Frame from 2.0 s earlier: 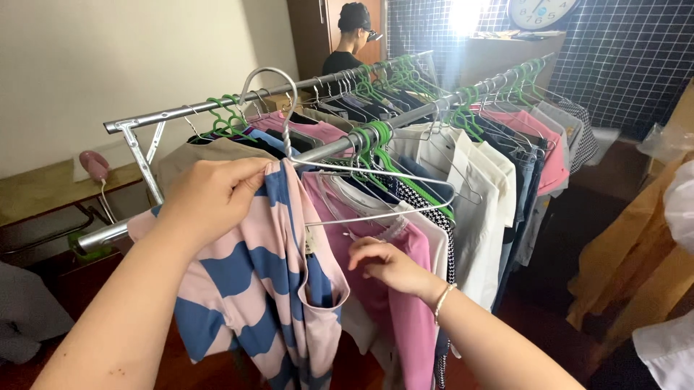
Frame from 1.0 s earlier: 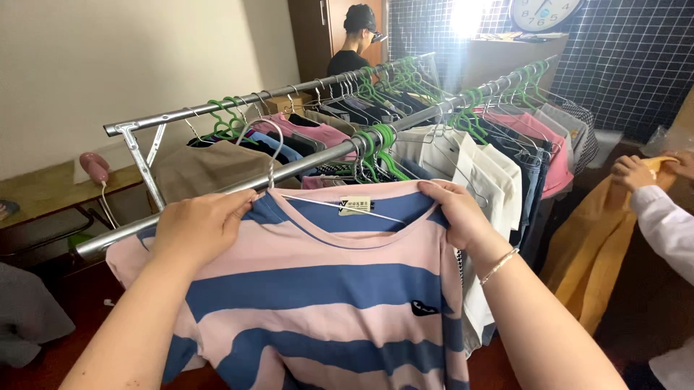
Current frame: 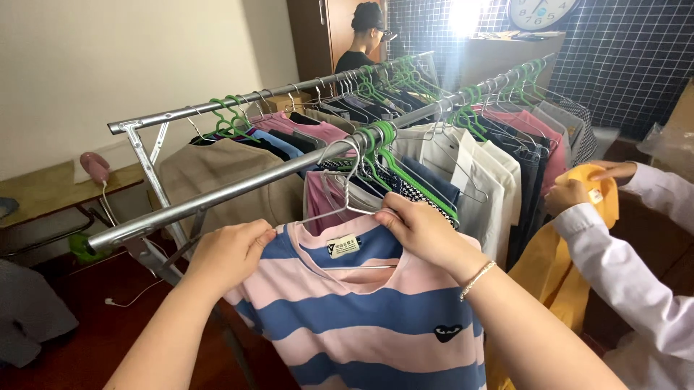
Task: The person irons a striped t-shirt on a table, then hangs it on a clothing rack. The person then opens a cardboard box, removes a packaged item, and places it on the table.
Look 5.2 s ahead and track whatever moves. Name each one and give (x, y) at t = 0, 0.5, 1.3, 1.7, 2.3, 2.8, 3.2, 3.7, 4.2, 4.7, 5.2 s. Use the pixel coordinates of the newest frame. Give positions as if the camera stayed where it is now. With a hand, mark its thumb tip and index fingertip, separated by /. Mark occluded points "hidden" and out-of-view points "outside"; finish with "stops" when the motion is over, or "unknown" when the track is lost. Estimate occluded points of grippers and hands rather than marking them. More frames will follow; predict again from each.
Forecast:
pink and blue striped t-shirt: (363, 314) (342, 311) (366, 281) (376, 280) hidden hidden hidden hidden hidden hidden hidden
silver wire hanger: (347, 208) (323, 208) (334, 187) (340, 181) hidden hidden hidden hidden hidden hidden hidden
left hand: (271, 231)/(269, 243) (254, 231)/(258, 236) (288, 246)/(295, 243) (380, 237)/(394, 236) outside outside outside outside outside outside outside
right hand: (379, 214)/(384, 217) (399, 225)/(393, 226) (381, 212)/(381, 214) (442, 223)/(441, 223) outside unknown

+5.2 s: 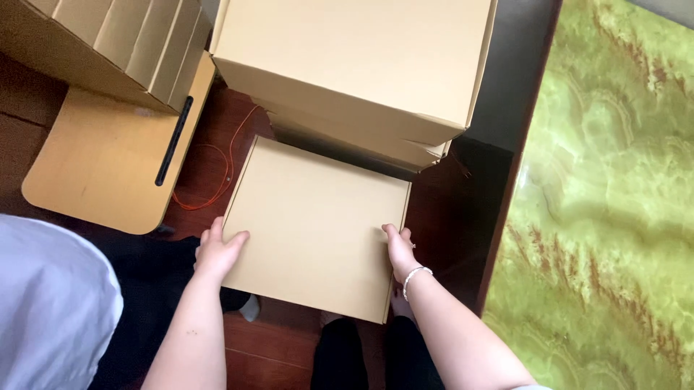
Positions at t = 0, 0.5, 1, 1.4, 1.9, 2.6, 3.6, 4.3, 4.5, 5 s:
flat cardboard box: (314, 230) (299, 239) (325, 232) (572, 247) outside outside outside outside outside outside
left hand: (245, 234)/(221, 219) (187, 245)/(150, 228) (13, 297)/outside (418, 291)/(315, 194) (685, 301)/(599, 245) (657, 358)/(604, 336) outside unknown
right hand: (381, 225)/(396, 232) (385, 229)/(416, 230) (550, 257)/(552, 209) outside outside outside outside outside outside outside

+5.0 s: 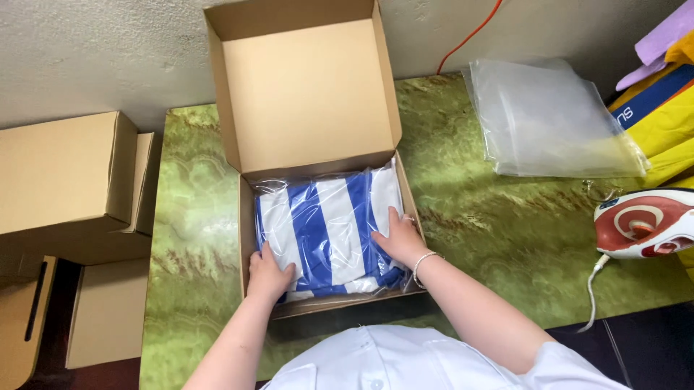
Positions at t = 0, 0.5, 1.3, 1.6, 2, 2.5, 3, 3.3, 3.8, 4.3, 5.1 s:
flat cardboard box: (318, 168) (325, 181) (235, 220) (235, 217) (243, 217) (235, 201) (243, 245) (243, 248) (212, 218) (203, 212) (207, 219)
blue and white striped shirt in plastic bag: (329, 236) (329, 253) (422, 209) (426, 229) (426, 218) stops
left hand: (294, 267)/(266, 242) (251, 256)/(248, 239) (159, 306)/(159, 299) (160, 306)/(157, 298) (168, 304)/(164, 294) (168, 296)/(163, 284) (103, 271)/(125, 252) (139, 284)/(140, 267) (94, 255)/(117, 266) (121, 277)/(128, 290) (153, 301)/(147, 302)
right hand: (371, 233)/(391, 208) (353, 233)/(361, 222) (477, 174)/(491, 159) (384, 187)/(392, 166) (288, 161)/(311, 149) (295, 161)/(298, 125) (323, 190)/(312, 160) (306, 201)/(320, 182) (301, 186)/(314, 172) (305, 209)/(316, 204) (317, 228)/(312, 215)

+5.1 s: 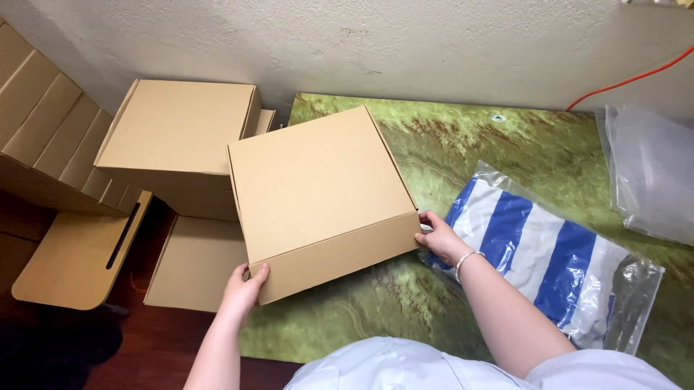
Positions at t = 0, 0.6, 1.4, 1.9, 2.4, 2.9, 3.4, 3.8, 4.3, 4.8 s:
flat cardboard box: (321, 200) (322, 207) (323, 207) (322, 206) (321, 205) (321, 204) (321, 200) (320, 201) (322, 198) (320, 185)
left hand: (267, 264)/(254, 263) (271, 277)/(269, 282) (272, 286)/(274, 287) (270, 287)/(263, 281) (265, 288)/(247, 279) (268, 287)/(242, 260) (260, 274)/(252, 264) (264, 278)/(263, 269) (268, 278)/(245, 263) (266, 266)/(246, 235)
right hand: (416, 235)/(413, 221) (425, 243)/(420, 226) (422, 244)/(416, 219) (418, 248)/(413, 222) (416, 249)/(412, 221) (415, 244)/(414, 223) (414, 237)/(412, 219) (415, 236)/(414, 220) (414, 237)/(419, 211) (403, 231)/(396, 192)

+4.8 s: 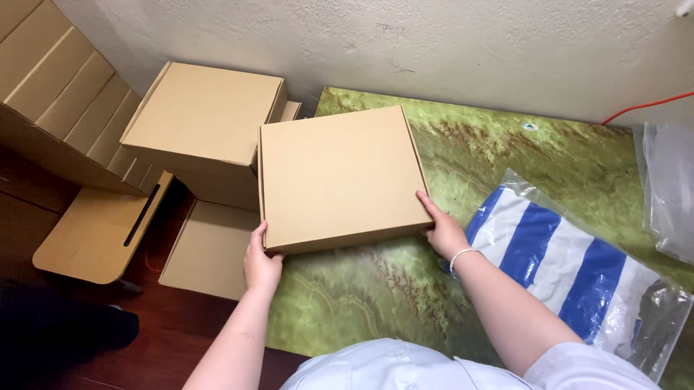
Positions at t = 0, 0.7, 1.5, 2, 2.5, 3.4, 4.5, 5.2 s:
flat cardboard box: (342, 179) (339, 174) (234, 128) (211, 105) stops
blue and white striped shirt in plastic bag: (573, 269) (573, 269) (573, 269) (573, 269) (573, 269) (522, 282) (421, 257) (410, 256)
left hand: (283, 255)/(265, 223) (262, 222)/(246, 219) (228, 155)/(196, 148) (274, 169)/(259, 154) (378, 184)/(366, 164) (470, 280)/(443, 242) (438, 303)/(428, 275) (424, 296)/(412, 269)
right hand: (421, 232)/(418, 192) (417, 189)/(421, 192) (269, 135)/(286, 140) (293, 159)/(291, 163) (431, 165)/(433, 161) (598, 322)/(608, 310) (513, 327)/(508, 320) (495, 342)/(491, 306)

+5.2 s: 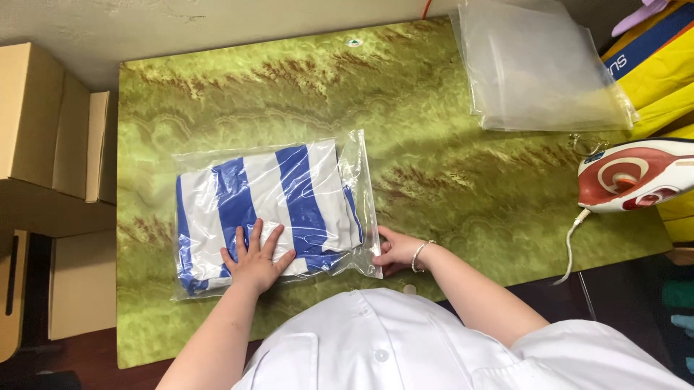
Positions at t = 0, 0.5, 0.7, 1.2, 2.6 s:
left hand: (293, 251)/(281, 229) (293, 252)/(281, 230) (295, 253)/(283, 229) (288, 250)/(283, 235) (274, 127)/(270, 133)
right hand: (370, 264)/(368, 232) (372, 216)/(374, 208) (362, 175)/(365, 172) (344, 141)/(339, 130) (348, 205)/(347, 200)

